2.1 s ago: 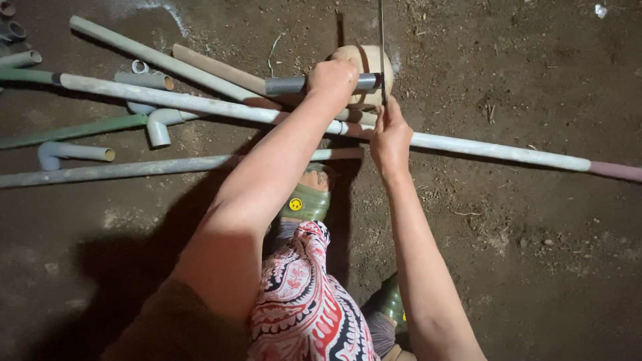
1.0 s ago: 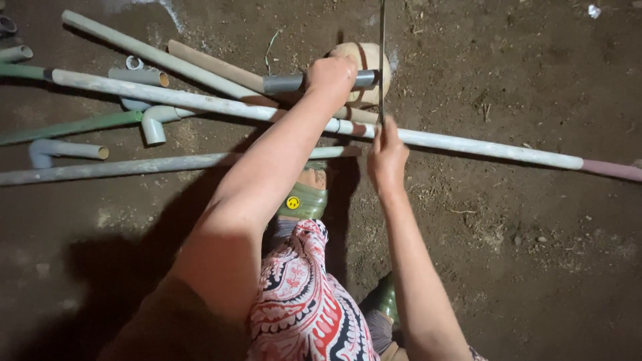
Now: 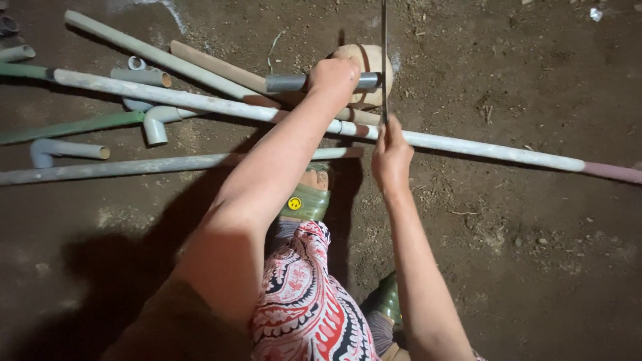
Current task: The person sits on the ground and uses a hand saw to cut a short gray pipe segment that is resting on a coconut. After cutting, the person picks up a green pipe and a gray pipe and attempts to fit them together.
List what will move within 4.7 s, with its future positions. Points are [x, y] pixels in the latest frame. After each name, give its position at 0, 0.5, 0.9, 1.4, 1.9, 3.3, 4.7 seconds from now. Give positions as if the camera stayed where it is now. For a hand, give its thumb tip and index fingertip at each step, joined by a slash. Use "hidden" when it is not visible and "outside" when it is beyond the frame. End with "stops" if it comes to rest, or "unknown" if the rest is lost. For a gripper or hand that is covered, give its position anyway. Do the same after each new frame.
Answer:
hand saw blade: [384, 64] [385, 94] [383, 52] [384, 52] [386, 54] [383, 114] [388, 55]
right hand: [382, 130]/[380, 115] [385, 155]/[386, 143] [381, 110]/[385, 94] [380, 115]/[380, 100] [379, 117]/[384, 102] [380, 179]/[382, 161] [380, 117]/[378, 104]

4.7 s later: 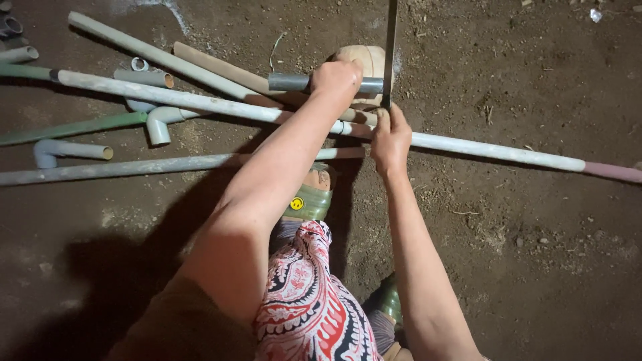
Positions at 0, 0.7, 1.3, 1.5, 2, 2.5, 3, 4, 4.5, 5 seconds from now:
short dark gray pipe: [325, 84] [325, 80] [325, 82] [324, 79] [321, 79] [320, 83] [321, 66] stops
hand saw blade: [389, 54] [388, 64] [386, 101] [387, 123] [385, 51] [386, 50] [409, 102] [382, 83] [383, 61] [383, 72]
left hand: [347, 75]/[344, 65] [342, 75]/[342, 69] [343, 77]/[342, 66] [342, 79]/[342, 65] [340, 74]/[339, 69] [360, 89]/[356, 67] [353, 74]/[357, 68] [360, 76]/[364, 62] [355, 77]/[362, 61] [354, 73]/[363, 62]
right hand: [381, 116]/[380, 103] [382, 124]/[384, 111] [380, 165]/[384, 148] [382, 186]/[387, 168] [382, 110]/[386, 95] [379, 110]/[380, 95] [401, 148]/[402, 127] [380, 147]/[382, 131] [377, 125]/[383, 107] [381, 135]/[386, 118]

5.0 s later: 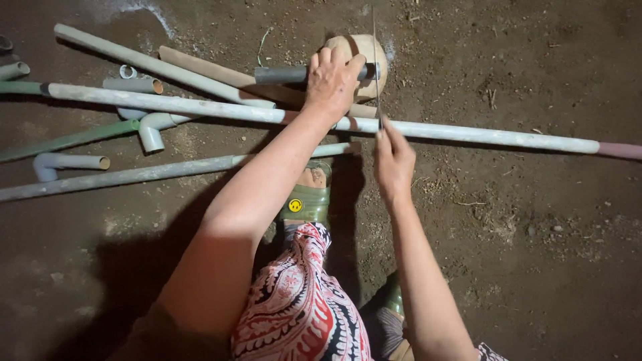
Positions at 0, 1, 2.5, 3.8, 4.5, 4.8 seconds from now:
hand saw blade: [377, 72] [377, 61] [377, 70] [381, 111] [378, 62] [382, 112]
right hand: [380, 136]/[384, 118] [379, 124]/[384, 107] [377, 139]/[384, 120] [381, 180]/[386, 159] [377, 128]/[386, 107] [381, 181]/[388, 160]

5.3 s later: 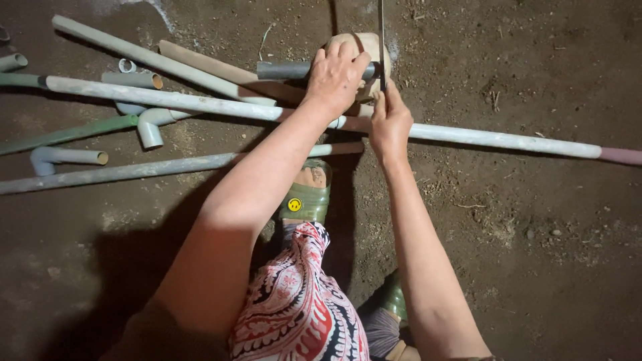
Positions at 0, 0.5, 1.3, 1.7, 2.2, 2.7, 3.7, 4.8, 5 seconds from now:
hand saw blade: [381, 46] [383, 111] [381, 77] [383, 95] [384, 54] [386, 100] [385, 109] [385, 103] [380, 54]
right hand: [380, 99]/[384, 80] [382, 182]/[388, 160] [379, 149]/[385, 131] [382, 164]/[388, 145] [380, 111]/[386, 93] [382, 168]/[389, 147] [383, 178]/[389, 159] [385, 168]/[390, 152] [384, 125]/[390, 110]

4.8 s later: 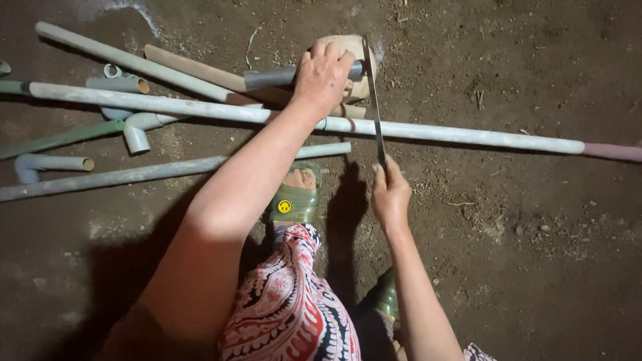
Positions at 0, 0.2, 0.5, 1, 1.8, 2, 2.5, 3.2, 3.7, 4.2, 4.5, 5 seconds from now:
hand saw blade: [374, 104] [368, 56] [401, 78] [368, 99] [368, 97] [370, 96] [371, 98] [374, 98] [371, 93] [377, 92] [370, 89] [370, 68]
left hand: [337, 76]/[345, 60] [342, 79]/[346, 60] [349, 82]/[346, 62] [343, 76]/[345, 61] stops
right hand: [375, 168]/[380, 152] [373, 126]/[379, 111] [403, 142]/[403, 122] [377, 167]/[377, 149] [377, 165]/[377, 148] [377, 162]/[377, 145] [380, 167]/[381, 149] [381, 165]/[381, 148] [379, 162]/[377, 146] [384, 163]/[383, 144] [381, 160]/[380, 143] [381, 140]/[378, 123]

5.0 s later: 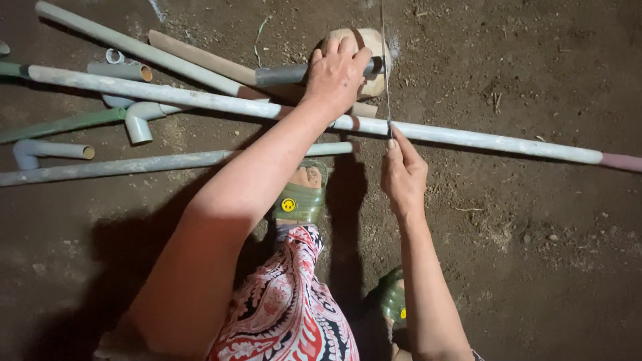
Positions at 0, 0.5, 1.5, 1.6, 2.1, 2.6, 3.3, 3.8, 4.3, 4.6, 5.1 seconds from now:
short dark gray pipe: [320, 71] [317, 70] [318, 71] [321, 68] [317, 68] [328, 62] [233, 127] [87, 113] [98, 115] [106, 154] [369, 207]
hand saw blade: [386, 72] [383, 73] [387, 53] [388, 57] [384, 44] [384, 94] [474, 180] stops
curved green pipe piece: [54, 125] [54, 125] [54, 125] [54, 125] [54, 125] [54, 125] [54, 125] [54, 125] [45, 66] [99, 58] outside
left hand: [356, 78]/[361, 57] [349, 75]/[359, 57] [354, 75]/[363, 57] [354, 75]/[363, 57] [353, 71]/[361, 54] [367, 61]/[371, 48] [262, 101]/[274, 93] [106, 75]/[101, 53] [131, 107]/[118, 84] [136, 137]/[121, 110] outside/[540, 126]
right hand: [392, 147]/[390, 129] [386, 145]/[385, 128] [384, 122]/[382, 104] [384, 129]/[382, 111] [386, 109]/[389, 93] [394, 168]/[394, 151] [492, 165]/[472, 177] unknown

